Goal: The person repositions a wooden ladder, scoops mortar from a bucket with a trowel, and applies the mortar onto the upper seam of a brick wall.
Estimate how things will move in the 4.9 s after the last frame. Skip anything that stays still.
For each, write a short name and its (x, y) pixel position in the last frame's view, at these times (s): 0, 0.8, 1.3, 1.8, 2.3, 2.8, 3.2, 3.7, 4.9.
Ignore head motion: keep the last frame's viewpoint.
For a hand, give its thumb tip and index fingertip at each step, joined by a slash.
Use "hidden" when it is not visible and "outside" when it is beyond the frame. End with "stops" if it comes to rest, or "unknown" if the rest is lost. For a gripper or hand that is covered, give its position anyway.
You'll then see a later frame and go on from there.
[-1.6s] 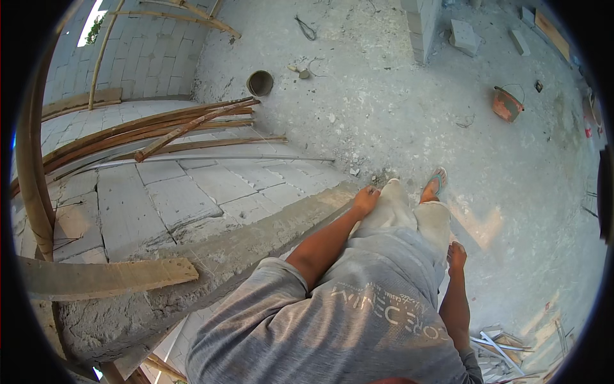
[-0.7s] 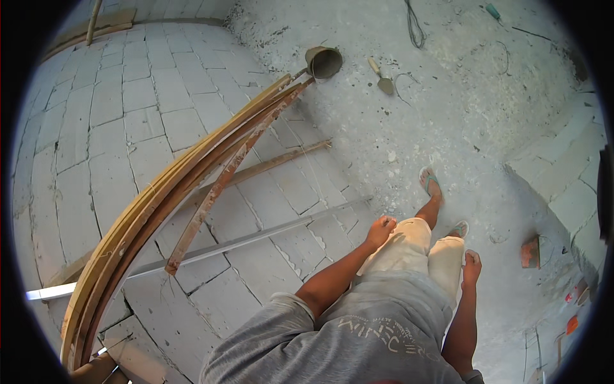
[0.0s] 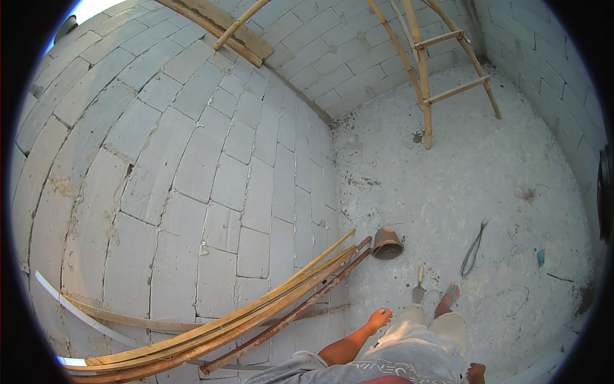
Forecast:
wooden and bamboo ladder: (443, 53) (443, 53) (443, 53) (443, 53) (408, 43) (429, 56) (451, 63) (447, 62) (369, 107)
left hand: (392, 308)/(392, 310) (400, 204)/(400, 209) (392, 100)/(402, 107) (385, 32)/(384, 36) (416, 21)/(401, 20) (428, 29)/(415, 26) (445, 32)/(434, 27) (456, 29)/(443, 25) (435, 69)/(416, 78)
right hand: (474, 360)/(472, 360) (490, 262)/(489, 265) (489, 124)/(489, 126) (451, 25)/(453, 23) (426, 16)/(428, 9) (440, 19)/(441, 15) (463, 36)/(461, 29) (464, 35)/(464, 27) (413, 38)/(403, 36)

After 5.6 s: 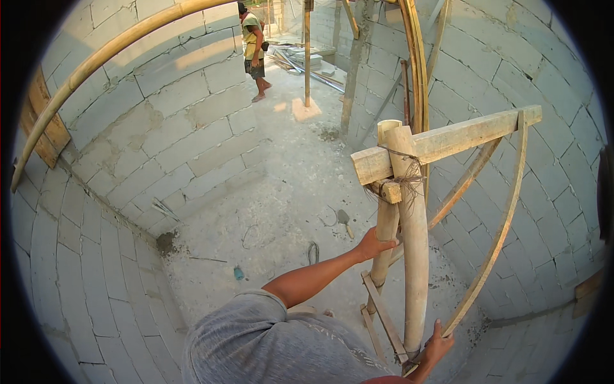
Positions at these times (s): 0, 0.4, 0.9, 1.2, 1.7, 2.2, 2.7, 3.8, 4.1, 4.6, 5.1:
wooden and bamboo ladder: (411, 245) (374, 211) (340, 206) (316, 193) (304, 162) (297, 110) (304, 84) (327, 65) (342, 64) (363, 68) (385, 70)
left hand: (396, 242)/(394, 229) (358, 218)/(354, 212) (304, 191)/(313, 203) (299, 171)/(310, 188) (291, 150)/(299, 163) (283, 100)/(291, 108) (291, 76)/(298, 81) (322, 58)/(324, 64) (337, 58)/(338, 64) (361, 61)/(361, 68) (383, 64)/(383, 69)
right hand: (440, 318)/(438, 327) (433, 277)/(425, 289) (371, 235)/(378, 243) (347, 223)/(354, 233) (344, 178)/(346, 190) (335, 112)/(336, 122) (333, 83)/(334, 91) (337, 65)/(335, 70) (342, 64)/(339, 70) (355, 65)/(351, 71) (374, 66)/(373, 69)

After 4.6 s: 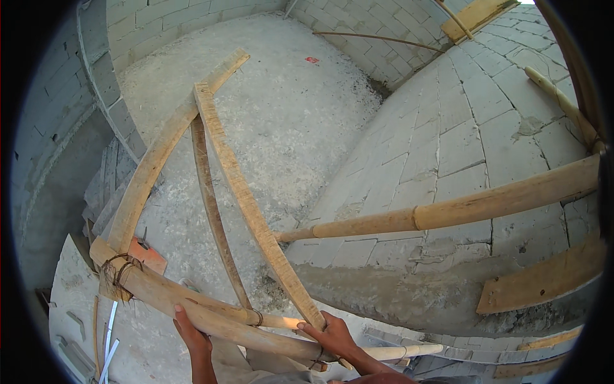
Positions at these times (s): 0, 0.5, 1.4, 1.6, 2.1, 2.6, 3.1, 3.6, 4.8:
wooden and bamboo ladder: (225, 293) (196, 204) (254, 80) (267, 61) (296, 16) outside outside outside outside
left hand: (174, 304)/(181, 289) (173, 208)/(176, 206) (247, 77)/(243, 87) (260, 56)/(256, 66) (291, 11)/(288, 19) outside outside outside outside
right hand: (300, 324)/(312, 322) (268, 260)/(279, 266) (285, 125)/(286, 136) (291, 95)/(292, 106) (315, 38)/(315, 44) (341, 13)/(339, 18) (347, 2)/(346, 4) outside/(350, 1) outside

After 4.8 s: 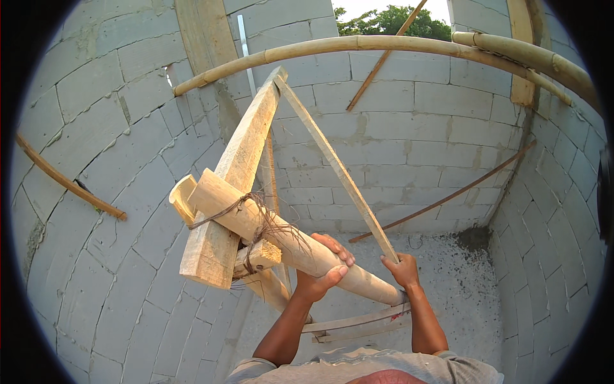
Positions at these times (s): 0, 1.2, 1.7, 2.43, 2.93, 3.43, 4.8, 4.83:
wooden and bamboo ladder: (288, 240) (338, 181) (338, 184) (347, 193) (349, 199) (359, 232) (335, 285) (335, 285)
left hand: (346, 265)/(335, 249) (368, 212)/(357, 201) (321, 220)/(311, 212) (333, 231)/(323, 225) (338, 228)/(327, 223) (336, 215)/(323, 203) outside outside
right hand: (383, 257)/(390, 263) (377, 226)/(380, 219) (361, 226)/(365, 224) (374, 237)/(379, 236) (391, 258)/(400, 252) outside outside outside

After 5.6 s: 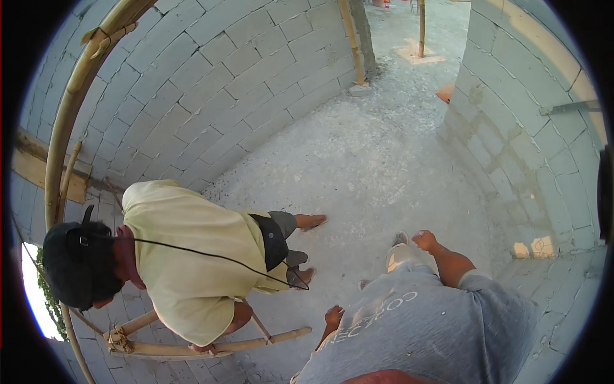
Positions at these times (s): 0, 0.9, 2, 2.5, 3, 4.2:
left hand: (340, 307)/(337, 301) (356, 201)/(357, 202) (365, 163)/(362, 164) (377, 131)/(374, 135) (369, 52)/(368, 56) (396, 53)/(397, 58)
right hand: (413, 236)/(415, 236) (435, 193)/(435, 197) (446, 136)/(446, 141) (441, 122)/(441, 128) (435, 85)/(434, 89) (429, 38)/(431, 43)

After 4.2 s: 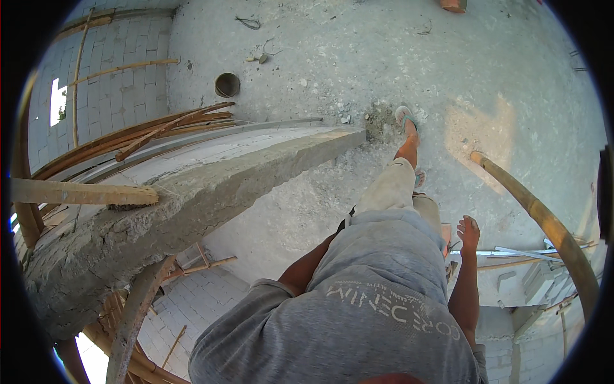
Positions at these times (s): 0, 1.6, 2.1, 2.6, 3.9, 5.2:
mortar-coated bucket: (227, 85) (227, 85) (227, 85) (227, 85) (222, 81) (162, 10)
wooden-handled trowel: (260, 59) (260, 59) (260, 59) (260, 59) (260, 54) (166, 5)
left hand: (351, 207)/(352, 207) (375, 118)/(382, 119) (329, 98)/(339, 99) (263, 87)/(273, 84) (212, 84)/(212, 88) (150, 13)/(149, 17)
right hand: (466, 215)/(464, 214) (436, 11)/(439, 17) (349, 2)/(355, 7) outside (256, 52)/(263, 53) (172, 6)/(175, 2)

